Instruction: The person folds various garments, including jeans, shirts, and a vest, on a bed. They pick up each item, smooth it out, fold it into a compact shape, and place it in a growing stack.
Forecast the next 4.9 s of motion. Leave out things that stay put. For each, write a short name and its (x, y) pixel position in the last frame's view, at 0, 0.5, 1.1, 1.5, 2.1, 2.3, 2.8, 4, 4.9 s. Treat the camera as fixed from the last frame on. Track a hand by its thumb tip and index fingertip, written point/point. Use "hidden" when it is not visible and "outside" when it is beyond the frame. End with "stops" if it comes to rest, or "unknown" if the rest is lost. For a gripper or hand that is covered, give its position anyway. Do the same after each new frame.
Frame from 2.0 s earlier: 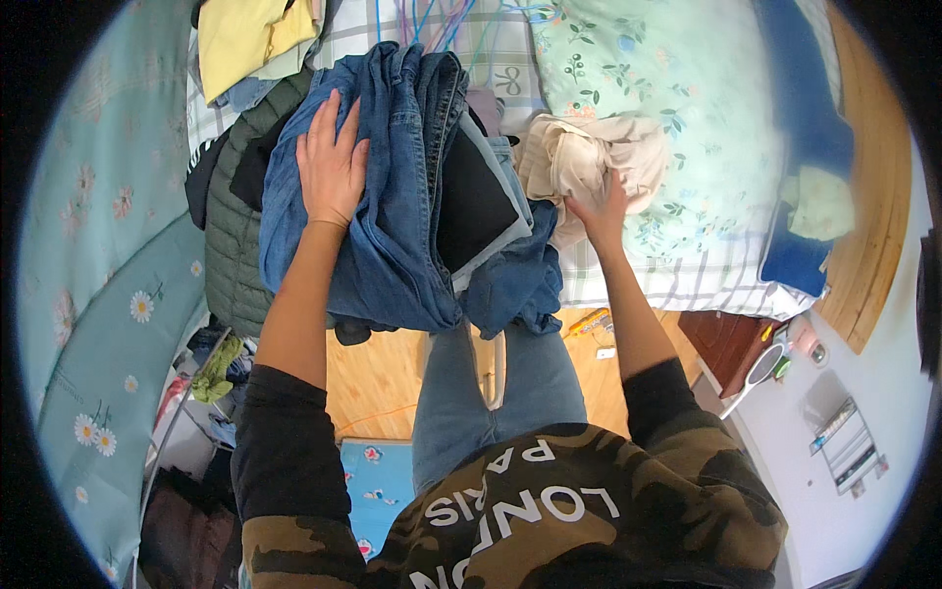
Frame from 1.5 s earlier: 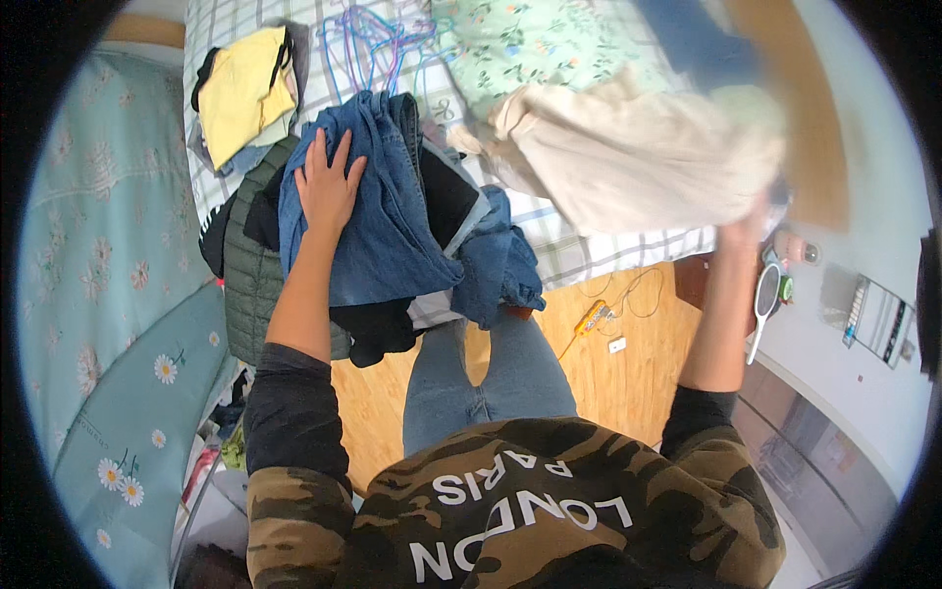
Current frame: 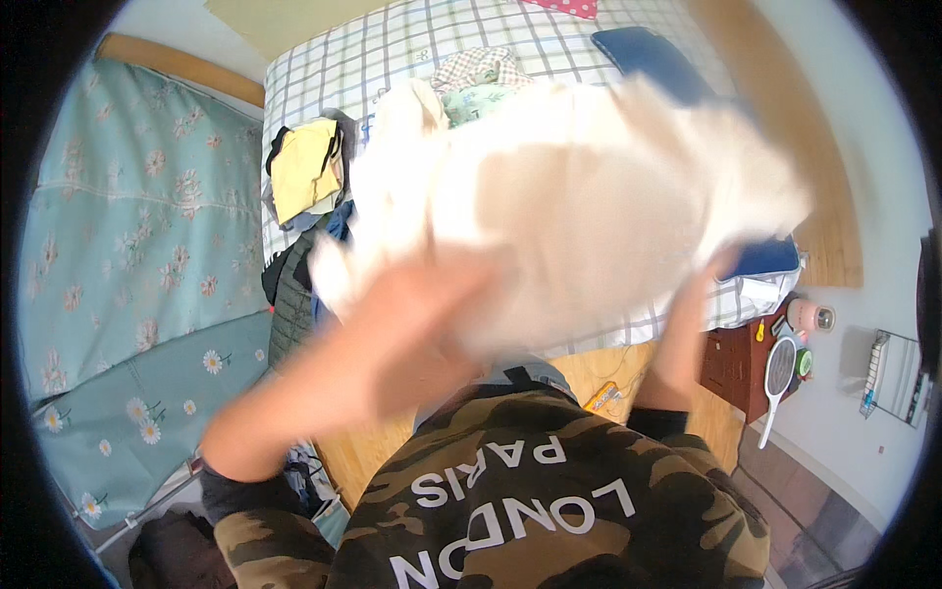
cream shirt: (567, 214) (615, 250) (498, 256) (161, 469) (195, 504) (225, 515) (241, 500) (177, 414) (144, 156)
left hand: (472, 342)/(505, 273) (476, 249)/(475, 233) (402, 258)/(406, 230) (146, 494)/(127, 461) (223, 564)/(210, 544) (269, 552)/(263, 533) (267, 562)/(260, 540) (178, 439)/(181, 430) (136, 162)/(139, 149)
right hand: (753, 207)/(748, 188) (633, 232)/(624, 226) (667, 200)/(651, 190) (404, 15)/(368, 23) (100, 429)/(108, 421) (138, 435)/(150, 431) (216, 416)/(232, 427) (214, 371)/(215, 344) (194, 87)/(217, 71)

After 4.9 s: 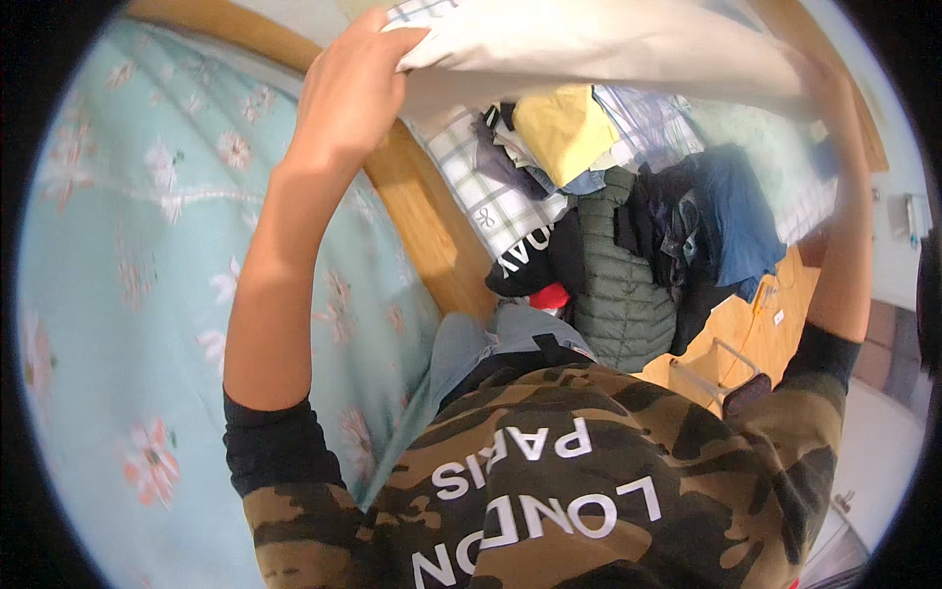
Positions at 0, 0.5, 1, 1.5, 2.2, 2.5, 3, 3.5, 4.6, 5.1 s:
cream shirt: (603, 52) (514, 116) (538, 94) (550, 107) (445, 42) (585, 73) (551, 127) (568, 150) stops
green knitted vest: (517, 495) (517, 495) (517, 495) (517, 495) (517, 495) (517, 495) (517, 495) (517, 495) (601, 558) (658, 496)
light blue faded jeans: (542, 566) (542, 566) (542, 566) (542, 566) (542, 566) (542, 566) (542, 566) (542, 566) (542, 566) (543, 546)
left hand: (393, 73)/(424, 38) (406, 113)/(424, 109) (497, 48)/(498, 41) (499, 110)/(506, 106) (426, 24)/(439, 36) (553, 30)/(564, 47) (544, 79)/(553, 64) (535, 122)/(564, 124) (626, 450)/(651, 461) (686, 479)/(677, 477)
right hand: (791, 56)/(788, 54) (594, 209)/(601, 202) (620, 132)/(637, 138) (555, 109)/(547, 116) (475, 34)/(462, 46) (573, 80)/(574, 105) (454, 129)/(465, 139) (460, 296)/(465, 299) (580, 568)/(581, 558) (533, 541)/(527, 523)

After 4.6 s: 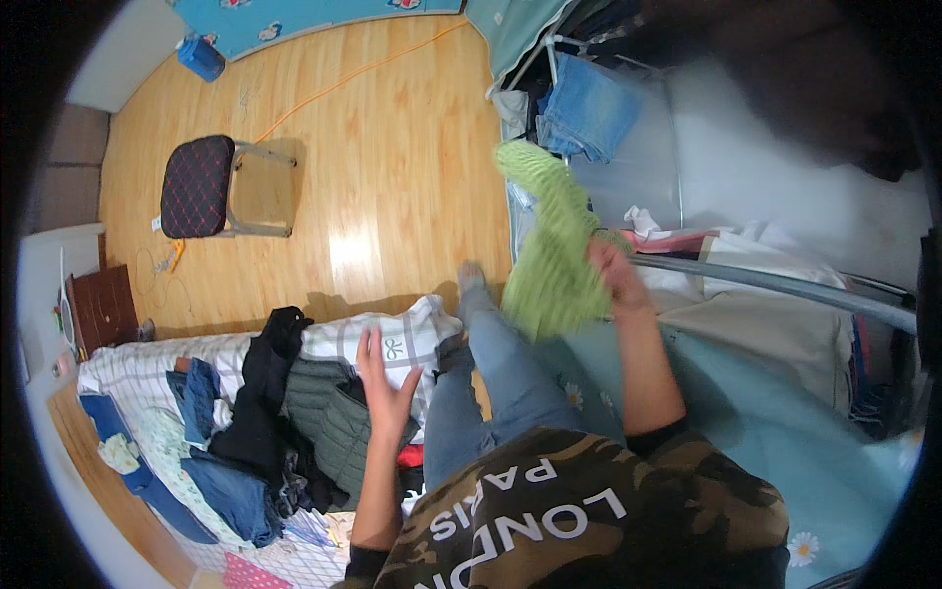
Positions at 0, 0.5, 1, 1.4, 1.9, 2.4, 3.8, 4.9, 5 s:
green knitted vest: (556, 250) (377, 208) (349, 242) (320, 222) (295, 302) (238, 232) (275, 315) (95, 477) (68, 466)
light blue faded jeans: (592, 107) (590, 113) (618, 124) (594, 69) (264, 70) (240, 114) stops
left hand: (413, 373)/(379, 333) (319, 204)/(336, 194) (281, 263)/(289, 242) (269, 261)/(268, 237) (271, 353)/(260, 328) (211, 284)/(203, 250) (266, 420)/(244, 409) (216, 555)/(240, 581) (107, 385)/(126, 434)
right hand: (604, 279)/(585, 262) (598, 140)/(585, 165) (632, 165)/(625, 174) (578, 83)/(580, 94) (294, 34)/(296, 45) (260, 140)/(233, 150) (205, 220)/(190, 255) unknown

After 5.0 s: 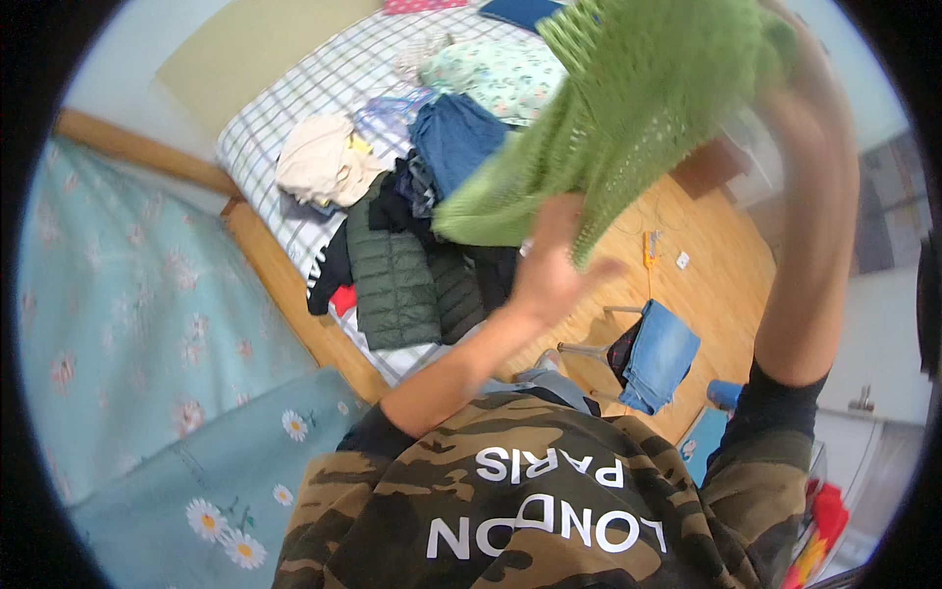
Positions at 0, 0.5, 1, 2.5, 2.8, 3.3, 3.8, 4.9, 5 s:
green knitted vest: (640, 110) (604, 222) (580, 183) (435, 173) (305, 134) (320, 157) stops
medium blue jeans with brown patch: (558, 188) (558, 188) (558, 188) (558, 188) (558, 188) (558, 188) (555, 192) (616, 342) (628, 358)
left hand: (613, 253)/(582, 211) (704, 91)/(709, 117) (560, 113)/(533, 88) (379, 140)/(393, 140) (274, 118)/(280, 128) (385, 208)/(383, 209) (485, 230)/(484, 222) (535, 340)/(538, 333) (558, 338)/(558, 338)
right hand: outside (689, 192)/(659, 114) (705, 140)/(693, 122) (536, 126)/(496, 154) (568, 126)/(548, 138) (579, 199)/(575, 204) (538, 196)/(551, 192) (684, 365)/(676, 351) (707, 376)/(698, 361)

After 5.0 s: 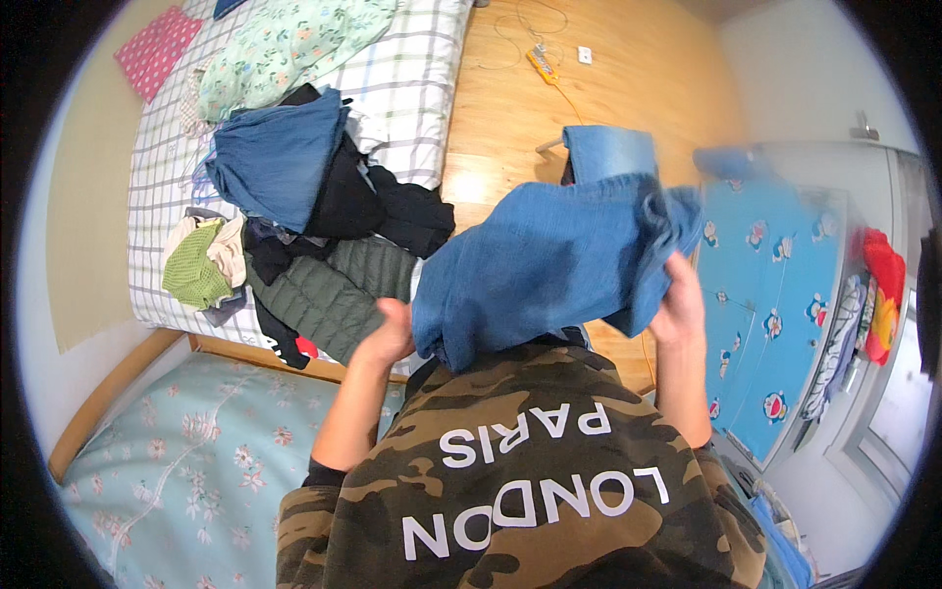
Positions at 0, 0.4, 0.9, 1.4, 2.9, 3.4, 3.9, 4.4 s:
medium blue jeans with brown patch: (548, 265) (630, 274) (686, 305) (707, 157) (464, 107) stops
plain blue denim trousers: (280, 159) (280, 159) (280, 159) (280, 159) (279, 157) (246, 151) (232, 144) (288, 153)
left hand: (445, 311)/(462, 285) (540, 232)/(538, 229) (552, 306)/(548, 300) (635, 138)/(648, 130) (262, 216)/(263, 223) (222, 153)/(213, 151) (166, 167)/(168, 172) (253, 187)/(253, 193)
right hand: (662, 239)/(641, 222) (661, 279)/(644, 272) (690, 318)/(690, 298) (749, 170)/(744, 161) (334, 135)/(354, 129) (354, 115)/(371, 124) (339, 122)/(359, 134) (323, 143)/(358, 141)

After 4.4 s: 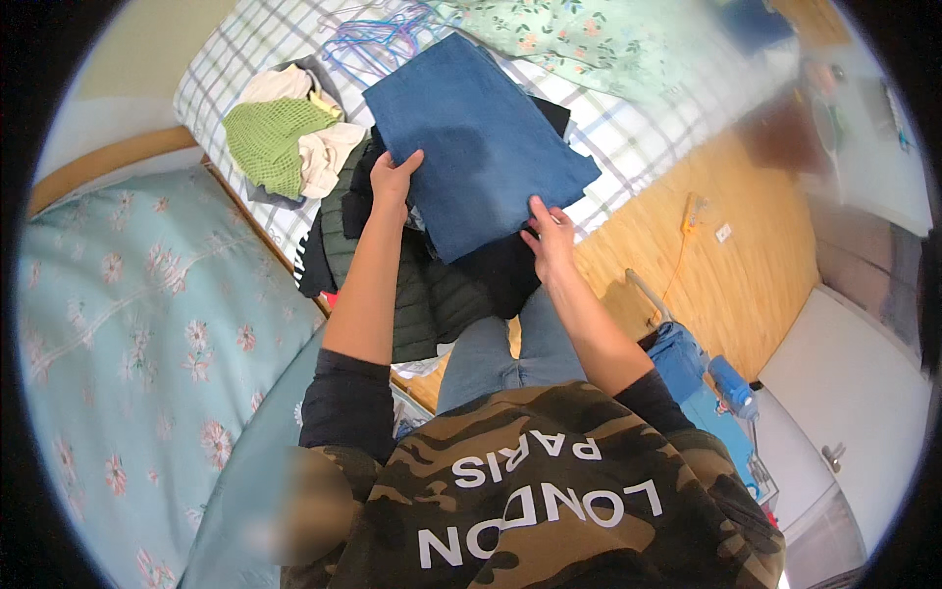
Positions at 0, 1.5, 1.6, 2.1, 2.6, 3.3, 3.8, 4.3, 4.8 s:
plain blue denim trousers: (478, 144) (627, 133) stops
dark blue jeans with stitched pockets: hidden (482, 141) (482, 141) (419, 214) (452, 231) (727, 168) (751, 185) (743, 190) (767, 243)
mint green floral quilt: (574, 41) (574, 41) (574, 41) (574, 41) (574, 41) (574, 41) (574, 41) (574, 41) (592, 5)
left hand: (421, 153)/(411, 149) (516, 233)/(505, 181) (516, 221)/(497, 177) (352, 199)/(412, 176) (379, 227)/(442, 197) (643, 95)/(628, 79) (690, 139)/(670, 111) (713, 128)/(699, 117) (616, 25)/(588, 44)
right hand: (531, 197)/(549, 207) (612, 208)/(612, 199) (549, 201)/(555, 205) (427, 364)/(413, 351) (554, 309)/(579, 248) (786, 224)/(787, 208) (803, 240)/(798, 228) (768, 239)/(765, 232) (793, 278)/(787, 279)

